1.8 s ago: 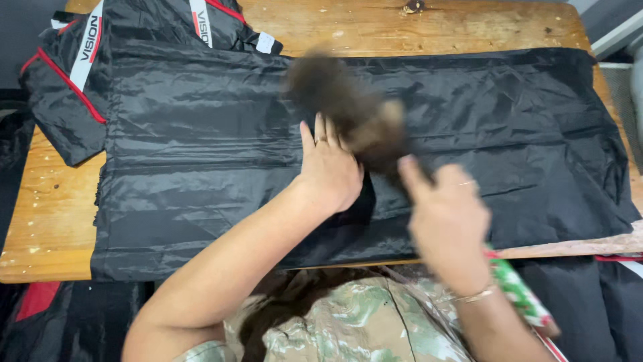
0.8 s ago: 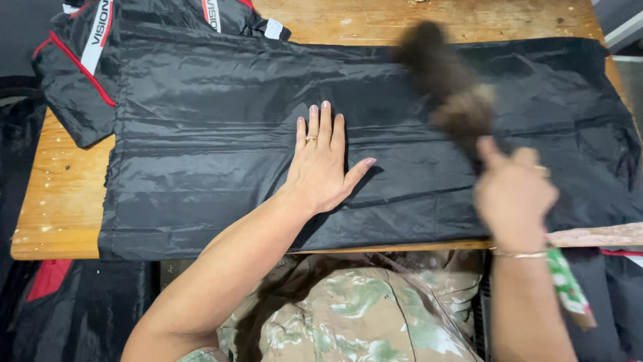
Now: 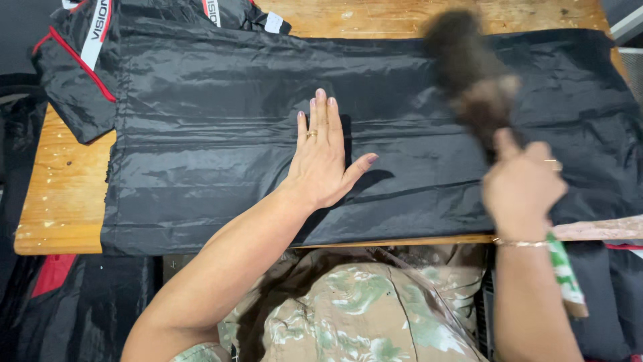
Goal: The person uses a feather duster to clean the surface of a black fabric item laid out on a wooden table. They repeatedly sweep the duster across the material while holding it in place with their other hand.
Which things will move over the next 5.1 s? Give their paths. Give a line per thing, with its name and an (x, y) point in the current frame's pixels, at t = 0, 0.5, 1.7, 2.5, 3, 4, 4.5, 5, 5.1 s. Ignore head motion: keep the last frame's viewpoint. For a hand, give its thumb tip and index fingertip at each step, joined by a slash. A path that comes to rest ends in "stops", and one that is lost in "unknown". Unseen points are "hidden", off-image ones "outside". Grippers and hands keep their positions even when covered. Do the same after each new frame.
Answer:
feather duster with green floral handle: (504, 151) (416, 159) (416, 143) (373, 86) (364, 99) (396, 182) (449, 180) (510, 171) (516, 171)
left hand: (374, 156)/(331, 102) (373, 156)/(328, 99) (376, 157)/(327, 97) (376, 155)/(327, 96) (377, 155)/(329, 99) (376, 154)/(330, 103) (378, 156)/(354, 114) stops
right hand: (503, 162)/(494, 139) (430, 170)/(417, 145) (391, 155)/(365, 133) (350, 85)/(331, 82) (370, 101)/(348, 86) (388, 167)/(379, 149) (439, 154)/(445, 139) (509, 153)/(511, 146) (517, 155)/(520, 149)

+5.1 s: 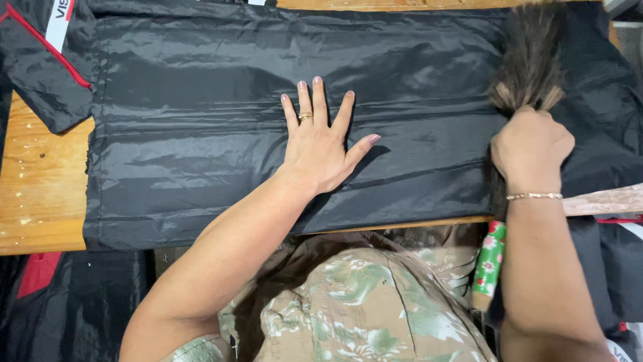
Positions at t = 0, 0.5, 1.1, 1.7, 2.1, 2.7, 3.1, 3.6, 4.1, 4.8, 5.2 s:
feather duster with green floral handle: (512, 151) (511, 148) (364, 178) (423, 176) (428, 167) (475, 165) (441, 175) (478, 164) (455, 170) (434, 170) (517, 158)
long folded black fabric: (354, 119) (354, 120) (356, 120) (361, 121) (357, 117) (363, 134) (328, 141) (320, 136) (312, 138) (317, 137) (319, 137)
left hand: (374, 139)/(349, 91) (374, 140)/(349, 93) (361, 129)/(310, 69) (364, 150)/(338, 97) (389, 128)/(363, 83) (388, 146)/(354, 104) (345, 161)/(315, 115) (393, 141)/(369, 95) (396, 139)/(379, 93) (395, 142)/(386, 100) (400, 137)/(388, 95)
right hand: (514, 134)/(517, 128) (516, 125)/(516, 121) (353, 172)/(361, 172) (408, 156)/(407, 128) (414, 152)/(410, 125) (470, 148)/(474, 124) (431, 163)/(432, 134) (472, 141)/(473, 117) (446, 149)/(443, 125) (437, 152)/(428, 137) (519, 136)/(517, 137)

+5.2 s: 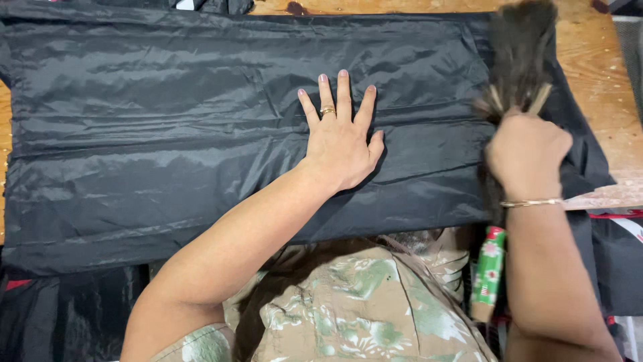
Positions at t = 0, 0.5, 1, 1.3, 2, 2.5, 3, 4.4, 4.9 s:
feather duster with green floral handle: (507, 156) (441, 165) (455, 164) (447, 172) (472, 157) (453, 159) (465, 167) (441, 157) (519, 145)
long folded black fabric: (299, 131) (300, 131) (298, 132) (305, 133) (297, 131) (284, 134) (294, 134) (266, 134) (331, 129)
left hand: (383, 132)/(371, 88) (383, 135)/(371, 89) (383, 136)/(372, 88) (367, 136)/(353, 81) (360, 136)/(343, 93) (386, 121)/(365, 77) (390, 130)/(375, 84) (376, 128)/(362, 82) (339, 117)/(310, 79)
right hand: (510, 132)/(508, 134) (440, 149)/(434, 128) (459, 147)/(458, 139) (445, 143)/(440, 129) (469, 138)/(470, 112) (437, 139)/(443, 119) (453, 146)/(455, 110) (430, 133)/(417, 107) (519, 116)/(498, 74)

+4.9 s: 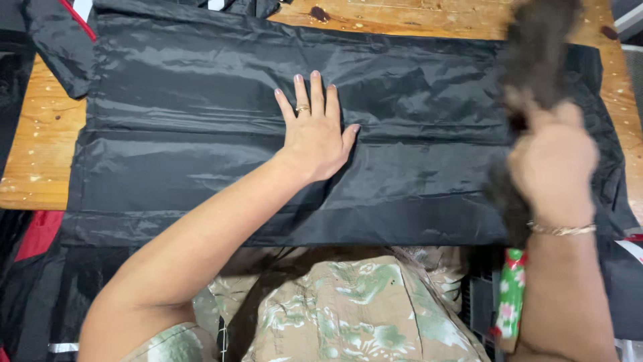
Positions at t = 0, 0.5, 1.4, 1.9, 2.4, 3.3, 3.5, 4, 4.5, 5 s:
feather duster with green floral handle: (524, 166) (483, 163) (498, 166) (424, 166) (443, 119) (422, 93) (413, 105) (365, 104) (356, 73) (330, 73)
long folded black fabric: (347, 136) (358, 136) (352, 139) (358, 135) (361, 141) stops
left hand: (356, 125)/(331, 86) (357, 118)/(335, 80) (358, 108)/(326, 65) (362, 113)/(323, 61) (374, 129)/(349, 127) (370, 138)/(348, 102) (368, 137)/(350, 127) (367, 142)/(352, 134) stops
right hand: (527, 139)/(510, 98) (477, 134)/(456, 102) (489, 127)/(490, 113) (393, 140)/(382, 116) (423, 116)/(416, 85) (411, 105)/(391, 87) (405, 112)/(381, 93) (368, 108)/(339, 95) (348, 82)/(326, 75) (326, 78)/(304, 75)

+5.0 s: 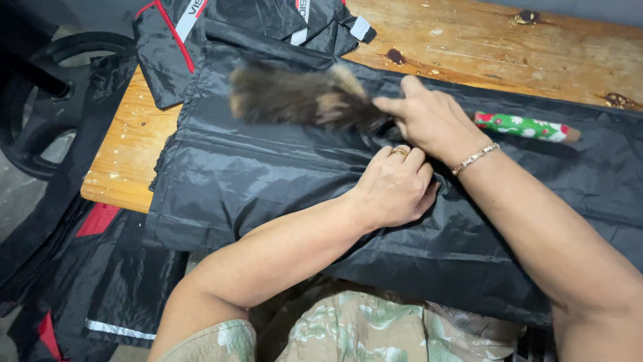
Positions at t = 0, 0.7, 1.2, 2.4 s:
feather duster with green floral handle: (404, 113) (598, 243) (532, 259) outside
left hand: (434, 187)/(420, 177) (440, 179)/(425, 146) (450, 170)/(416, 109) (452, 184)/(435, 139)
right hand: (399, 117)/(376, 111) (608, 255)/(612, 232) (527, 252)/(519, 226) outside

